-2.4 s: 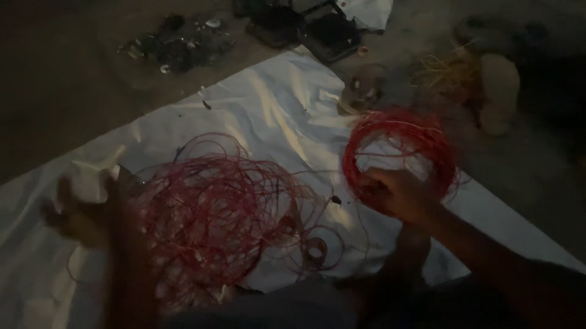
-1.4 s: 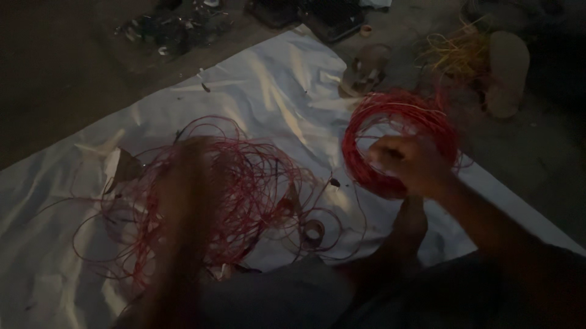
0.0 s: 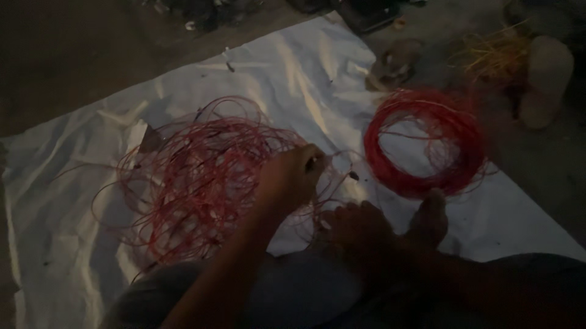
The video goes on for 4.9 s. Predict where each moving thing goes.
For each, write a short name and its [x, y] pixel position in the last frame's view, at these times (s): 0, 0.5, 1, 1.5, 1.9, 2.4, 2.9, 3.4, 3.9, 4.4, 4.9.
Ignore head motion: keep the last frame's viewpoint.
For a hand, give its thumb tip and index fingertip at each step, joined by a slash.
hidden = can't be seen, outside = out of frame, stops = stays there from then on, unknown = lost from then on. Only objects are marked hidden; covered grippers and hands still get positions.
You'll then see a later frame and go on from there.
roll of dark blue electrical tape: hidden [334, 184] [340, 164] [348, 163] [342, 177] [362, 164] [371, 162] [357, 183] [359, 171] [381, 146] [362, 180]
loose red wire: [331, 155] [320, 148] [331, 159] [329, 152] [338, 165] [350, 177] [357, 178] [347, 166] [356, 159] [370, 166] [351, 160]
left hand: [328, 159]/[321, 159] [313, 158]/[318, 148] [333, 167]/[330, 145] [326, 156]/[323, 152] [327, 179]/[331, 152] [345, 182]/[342, 176] [351, 181]/[352, 178] [342, 174]/[343, 176] [336, 184]/[349, 156] [348, 180]/[357, 170] [347, 174]/[354, 165]
right hand: [340, 235]/[338, 228] [357, 185]/[343, 174] [349, 169]/[342, 163] [372, 154]/[360, 167] [366, 184]/[354, 176] [366, 159]/[360, 157] [368, 170]/[356, 167] [375, 187]/[359, 158] [375, 161]/[361, 148] [373, 155]/[369, 159] [375, 178]/[366, 158]

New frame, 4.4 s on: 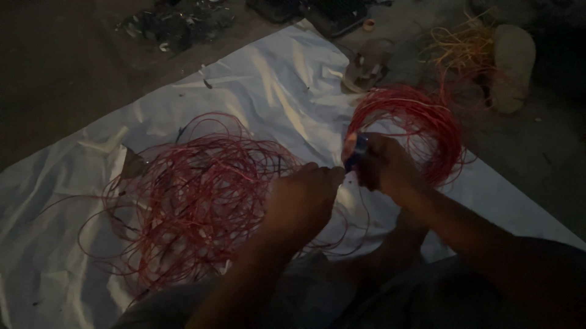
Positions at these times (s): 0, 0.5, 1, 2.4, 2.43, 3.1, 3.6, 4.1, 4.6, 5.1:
roll of dark blue electrical tape: [354, 151] [338, 186] [340, 184] [334, 193] [336, 191] [343, 191] [342, 193] [316, 172] [331, 186] [306, 173]
loose red wire: [345, 172] [328, 167] [337, 167] [337, 176] [340, 175] [335, 171] [344, 175] [332, 180] [336, 170] [321, 187]
left hand: [325, 187]/[333, 177] [324, 182]/[330, 172] [314, 187]/[323, 184] [323, 186]/[328, 179] [323, 182]/[324, 176] [325, 180]/[326, 175] [321, 195]/[331, 176] [315, 178]/[316, 173] [322, 192]/[323, 166] [307, 167]/[302, 162]
right hand: [350, 159]/[347, 163] [354, 182]/[343, 163] [363, 170]/[346, 158] [355, 178]/[339, 160] [359, 182]/[341, 163] [354, 187]/[336, 167] [358, 169]/[345, 147] [340, 191]/[339, 183] [341, 180]/[336, 182] [330, 199]/[326, 188]

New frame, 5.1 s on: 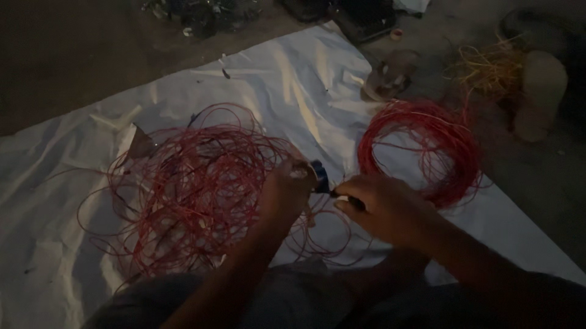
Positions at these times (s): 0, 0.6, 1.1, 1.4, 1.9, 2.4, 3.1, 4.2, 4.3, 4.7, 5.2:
roll of dark blue electrical tape: [317, 176] [353, 204] [317, 185] [342, 206] [336, 205] [319, 182] [331, 196] [337, 200] [315, 179] [342, 201] [333, 197]
loose red wire: [331, 193] [352, 185] [335, 196] [348, 186] [334, 190] [334, 195] [323, 195] [345, 187] [336, 199] [340, 184] [340, 180]
left hand: [319, 171]/[314, 164] [336, 209]/[345, 183] [317, 177]/[318, 166] [336, 201]/[342, 182] [323, 188]/[323, 165] [317, 181]/[317, 170] [312, 179]/[314, 166] [328, 200]/[335, 186] [320, 188]/[324, 185] [329, 194]/[331, 189] [317, 203]/[318, 189]
right hand: [339, 207]/[337, 194] [366, 190]/[361, 190] [348, 202]/[339, 176] [361, 196]/[351, 192] [351, 200]/[341, 187] [346, 207]/[337, 187] [344, 207]/[343, 186] [353, 209]/[349, 200] [348, 214]/[344, 206] [362, 194]/[349, 179] [359, 187]/[353, 170]

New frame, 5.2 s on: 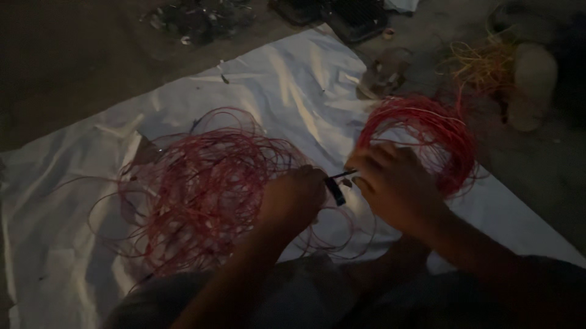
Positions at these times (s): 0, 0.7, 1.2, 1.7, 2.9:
roll of dark blue electrical tape: [334, 191] [324, 182] [330, 208] [335, 234] [335, 234]
loose red wire: [341, 175] [337, 166] [343, 164] [344, 159] [322, 151]
left hand: [320, 198]/[320, 185] [320, 187]/[318, 191] [319, 174]/[329, 182] [251, 133]/[251, 129] [272, 154]/[267, 152]
right hand: [359, 180]/[352, 165] [336, 194]/[339, 194] [338, 233]/[342, 217] [373, 187]/[363, 178] [385, 156]/[379, 149]

